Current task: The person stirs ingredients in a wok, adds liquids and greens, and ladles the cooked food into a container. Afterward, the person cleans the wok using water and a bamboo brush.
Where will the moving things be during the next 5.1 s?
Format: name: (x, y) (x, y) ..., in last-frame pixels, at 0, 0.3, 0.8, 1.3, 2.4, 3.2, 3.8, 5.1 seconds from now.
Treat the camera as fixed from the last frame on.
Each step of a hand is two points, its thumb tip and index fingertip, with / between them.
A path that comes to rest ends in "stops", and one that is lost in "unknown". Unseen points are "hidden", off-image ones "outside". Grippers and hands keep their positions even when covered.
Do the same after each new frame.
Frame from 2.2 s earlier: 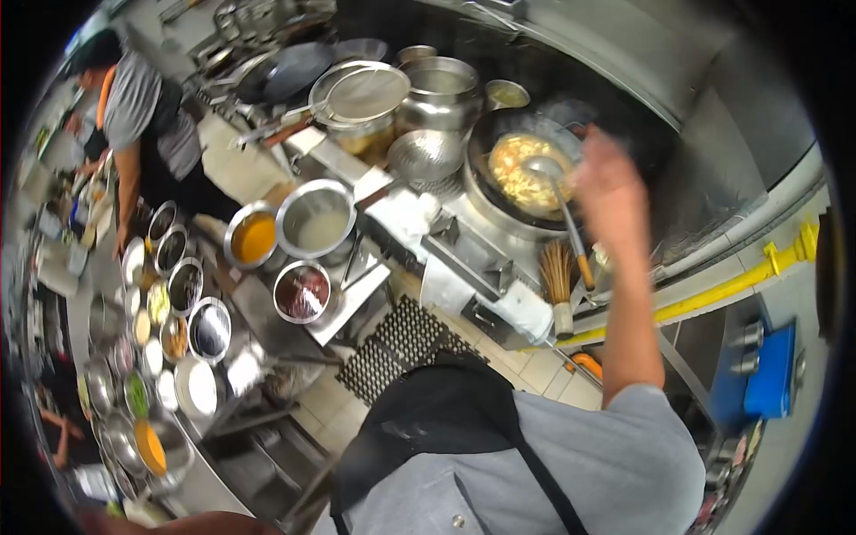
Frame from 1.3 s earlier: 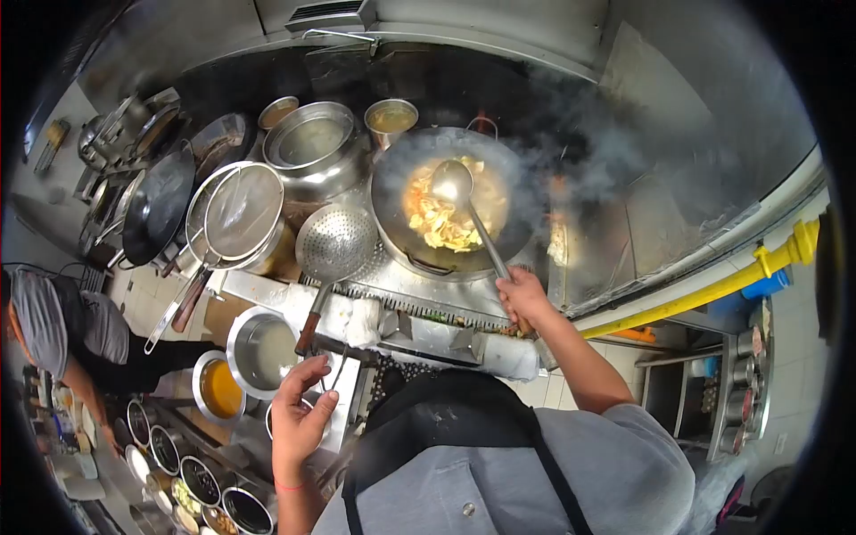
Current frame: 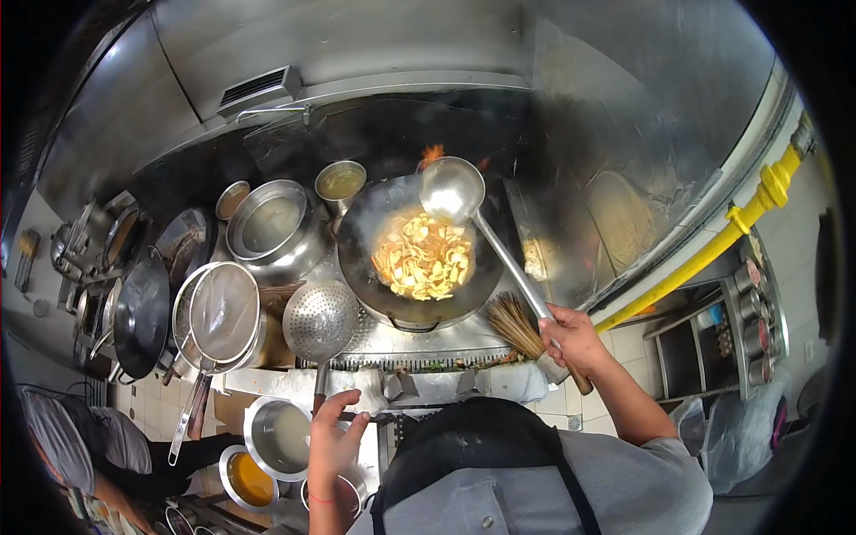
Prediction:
long steel ladle with wooden handle: (498, 249) (506, 254) (562, 306) (598, 418) (486, 351) (519, 386) (478, 307) (294, 234)
left hand: (365, 415)/(357, 396) (378, 400)/(375, 382) (358, 350)/(354, 339) (410, 302)/(398, 283) (302, 429)/(281, 412) (318, 443)/(297, 431) (322, 480)/(300, 470) (326, 530)/(308, 524)
right hand: (542, 321)/(533, 314) (559, 339)/(549, 332) (678, 428)/(677, 424) (704, 470)/(703, 457) (667, 408)/(676, 391) (687, 420)/(684, 406) (552, 374)/(553, 371) (307, 226)/(317, 225)

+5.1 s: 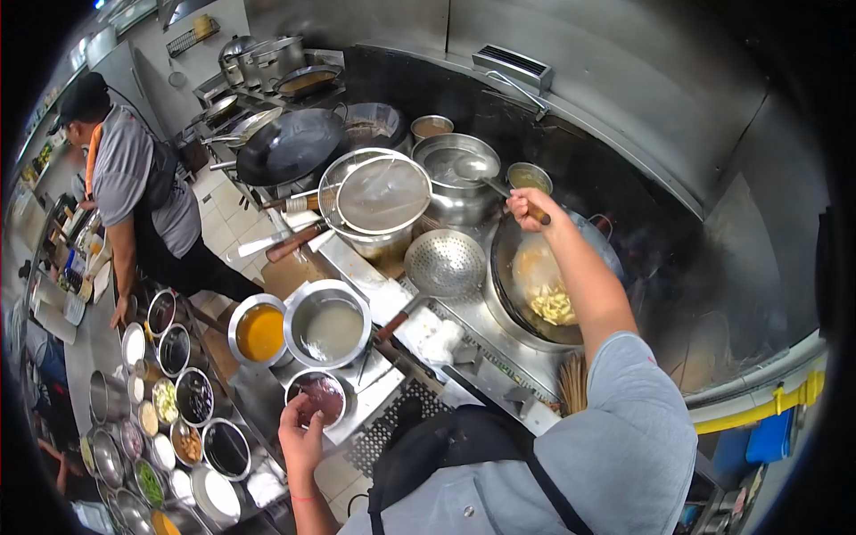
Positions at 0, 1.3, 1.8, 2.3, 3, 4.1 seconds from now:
long steel ladle with wooden handle: (498, 187) (241, 503) (244, 525) stops
steel bowl of white slurry: (217, 494) (214, 505) (208, 516) stops
left hand: (319, 416)/(307, 399) (226, 522)/(227, 522) stops
right hand: (510, 190)/(519, 195) (317, 529)/(309, 516) outside outside/(288, 533) outside outside

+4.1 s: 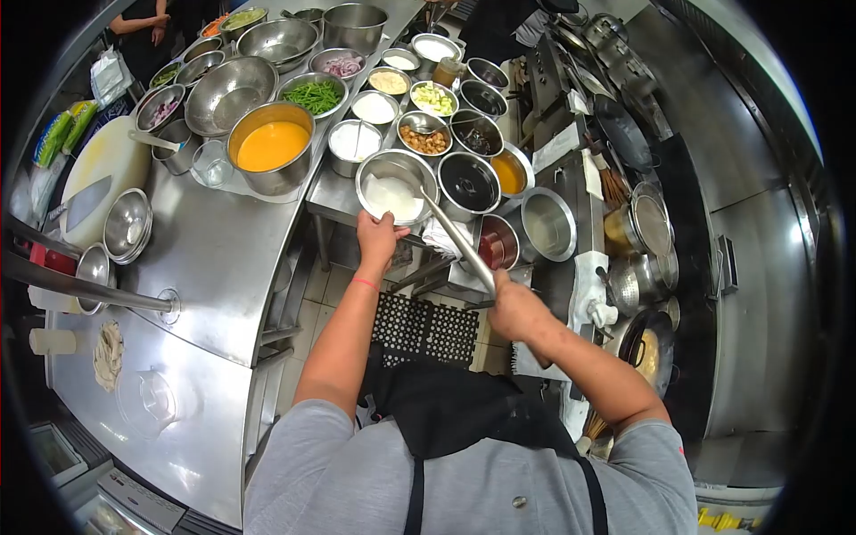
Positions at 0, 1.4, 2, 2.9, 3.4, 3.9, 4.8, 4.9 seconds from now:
long steel ladle with wooden handle: (452, 234) (460, 241) (524, 253) (682, 404) (657, 390) stops
steel bowl of white slurry: (397, 189) (402, 190) (419, 196) (669, 316) (693, 332) (703, 343) (715, 348) (713, 349)
left hand: (390, 210)/(385, 208) (384, 211)/(380, 211) (396, 224)/(394, 212) (662, 307)/(661, 305) (691, 323)/(690, 322) (701, 333)/(699, 331) (712, 339)/(710, 337) (710, 341)/(708, 339)
right hand: (503, 306)/(504, 286) (506, 306)/(503, 288) (562, 330)/(565, 306) (663, 427)/(664, 422) (647, 396)/(646, 396) stops

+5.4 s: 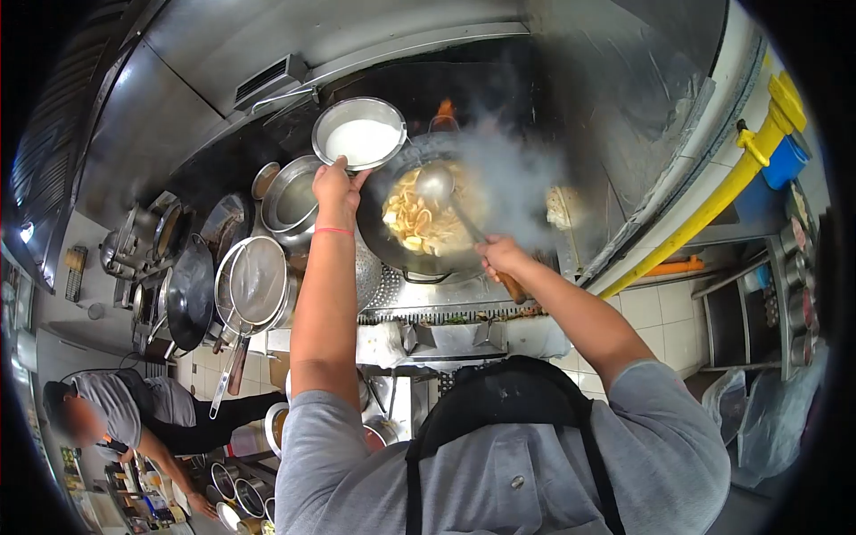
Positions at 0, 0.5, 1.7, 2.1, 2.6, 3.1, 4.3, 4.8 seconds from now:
long steel ladle with wooden handle: (465, 222) (477, 219) (490, 203) (491, 207) (507, 213) (471, 249) (472, 211) (460, 221)
steel bowl of white slurry: (358, 134) (373, 146) (373, 154) (374, 152) (369, 159) (337, 221) outside outside
left hand: (344, 154)/(341, 151) (358, 158)/(355, 170) (356, 169)/(352, 180) (357, 168)/(353, 179) (353, 175)/(349, 184) (320, 256)/(323, 251) outside (428, 444)/(428, 439)
right hand: (479, 250)/(480, 248) (483, 250)/(485, 244) (502, 246)/(505, 227) (499, 233)/(502, 212) (514, 250)/(515, 229) (512, 283)/(505, 255) (501, 234)/(493, 218) (500, 254)/(500, 238)

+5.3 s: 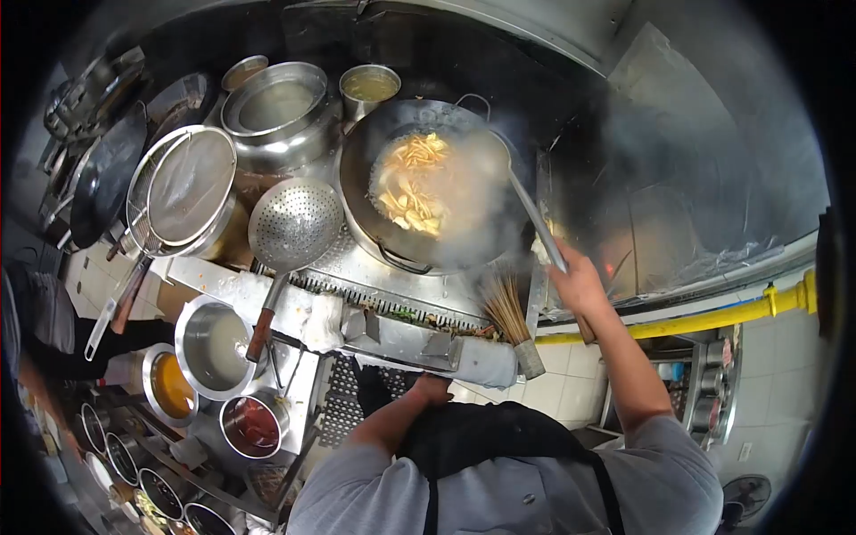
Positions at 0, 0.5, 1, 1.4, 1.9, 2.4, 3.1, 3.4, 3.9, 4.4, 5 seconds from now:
long steel ladle with wooden handle: (527, 203) (467, 227) (491, 272) (510, 226) (487, 233) (505, 256) (489, 267) outside outside hidden outside
white cloth: (318, 321) (318, 321) (318, 321) (324, 314) (324, 314) (329, 389) (371, 510) outside outside stops
left hand: (448, 395)/(446, 383) (382, 385)/(372, 370) (357, 340)/(351, 333) (328, 328)/(307, 305) (341, 327)/(315, 314) (336, 394)/(353, 371) (388, 528)/(385, 505) outside outside stops
right hand: (548, 266)/(552, 238) (533, 280)/(516, 251) (537, 345)/(531, 310) (534, 307)/(538, 270) (513, 304)/(513, 269) (548, 317)/(537, 283) (510, 360)/(509, 316) outside/(332, 532) outside outside outside

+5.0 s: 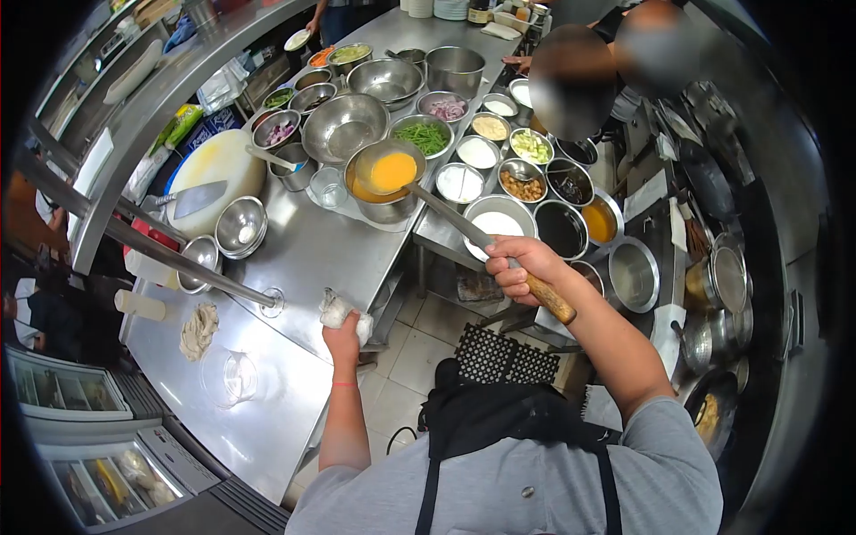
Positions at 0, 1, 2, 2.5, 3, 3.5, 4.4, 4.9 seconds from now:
long steel ladle with wooden handle: (452, 215) (721, 477) (762, 476) (764, 472) (776, 460) (760, 465) (709, 468) (721, 444)
white cloth: (344, 316) (584, 380) (677, 363) (685, 368) (649, 370) (604, 441) (644, 364) (673, 365)
left hand: (354, 310)/(350, 308) (583, 384)/(583, 374) (671, 373)/(671, 368) (681, 376)/(682, 373) (648, 376)/(643, 380) (608, 436)/(608, 445) (641, 368)/(635, 376) (670, 368)/(663, 375)
right hand: (493, 247)/(496, 246) (699, 529)/(701, 512) (750, 494)/(748, 497) (753, 491)/(751, 494) (767, 473)/(765, 474) (748, 483)/(748, 483) (694, 480)/(695, 481) (704, 463)/(711, 461)

